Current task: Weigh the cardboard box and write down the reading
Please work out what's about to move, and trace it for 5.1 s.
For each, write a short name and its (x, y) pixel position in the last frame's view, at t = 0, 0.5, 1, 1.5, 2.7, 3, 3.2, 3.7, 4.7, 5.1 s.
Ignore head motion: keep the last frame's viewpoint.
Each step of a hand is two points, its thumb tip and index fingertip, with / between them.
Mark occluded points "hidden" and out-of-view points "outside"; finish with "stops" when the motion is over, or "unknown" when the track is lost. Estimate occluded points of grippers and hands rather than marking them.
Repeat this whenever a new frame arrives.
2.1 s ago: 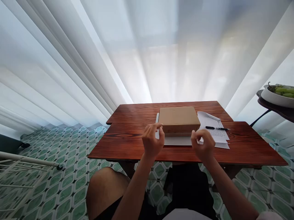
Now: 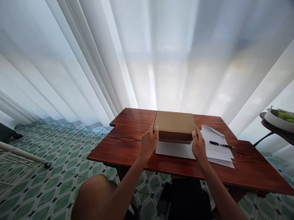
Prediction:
brown cardboard box: (175, 125) (150, 123) (135, 126) (135, 129) stops
left hand: (156, 130)/(157, 127) (131, 124)/(132, 121) (115, 126)/(117, 122) (116, 130)/(118, 126) (118, 129)/(120, 128) (118, 129)/(117, 126) (118, 128)/(116, 121) (152, 140)/(156, 134) (189, 169)/(184, 172) (206, 172)/(200, 174)
right hand: (194, 130)/(195, 124) (168, 127)/(171, 121) (152, 129)/(155, 122) (151, 130)/(154, 125) (150, 133)/(154, 127) (149, 134)/(153, 128) (151, 135)/(156, 128) (174, 145)/(169, 145) (217, 164)/(217, 174) (222, 163)/(221, 174)

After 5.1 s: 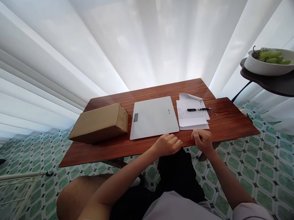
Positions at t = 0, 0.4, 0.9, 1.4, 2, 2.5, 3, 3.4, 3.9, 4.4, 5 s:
black pen: (198, 109) (198, 109) (197, 110) (198, 105) (222, 113) (223, 112) (221, 112) (220, 112) (220, 110) (220, 110) (224, 114)
left hand: (180, 143)/(175, 146) (199, 138)/(198, 138) (207, 126)/(207, 121) (209, 132)/(206, 132) (209, 132)/(208, 128) stops
right hand: (194, 131)/(194, 140) (208, 111)/(206, 113) (204, 111)/(204, 107) (205, 109)/(207, 108) (213, 108)/(211, 109) (205, 111)/(210, 115) (206, 111)/(210, 116) (205, 112)/(211, 117) (205, 111)/(210, 116) (206, 112)/(211, 116) (210, 107)/(213, 113)

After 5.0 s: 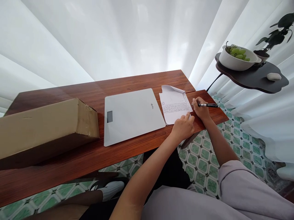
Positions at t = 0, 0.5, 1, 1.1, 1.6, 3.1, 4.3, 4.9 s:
brown cardboard box: (46, 133) (46, 133) (46, 133) (46, 133) (46, 133) (46, 133) (54, 130) (62, 113)
black pen: (205, 105) (188, 104) (171, 94) (170, 93) (168, 95) stops
left hand: (192, 124)/(191, 120) (191, 125)/(191, 122) (191, 125)/(191, 123) (192, 125)/(191, 124) (191, 125)/(192, 123) outside outside outside
right hand: (193, 99)/(195, 105) (191, 102)/(192, 98) (178, 95)/(179, 94) (177, 95)/(178, 94) (178, 96)/(177, 93) (93, 109)/(98, 92) (56, 147)/(60, 111) (72, 131)/(68, 102)

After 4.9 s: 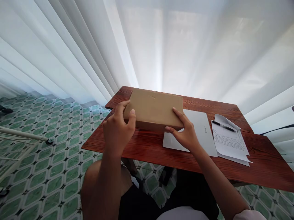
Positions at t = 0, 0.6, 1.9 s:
brown cardboard box: (155, 110) (191, 113) (199, 121)
left hand: (132, 111)/(130, 102) (169, 120)/(170, 109) (177, 128)/(178, 114)
right hand: (167, 127)/(173, 108) (207, 128)/(213, 115) (214, 132)/(218, 120)

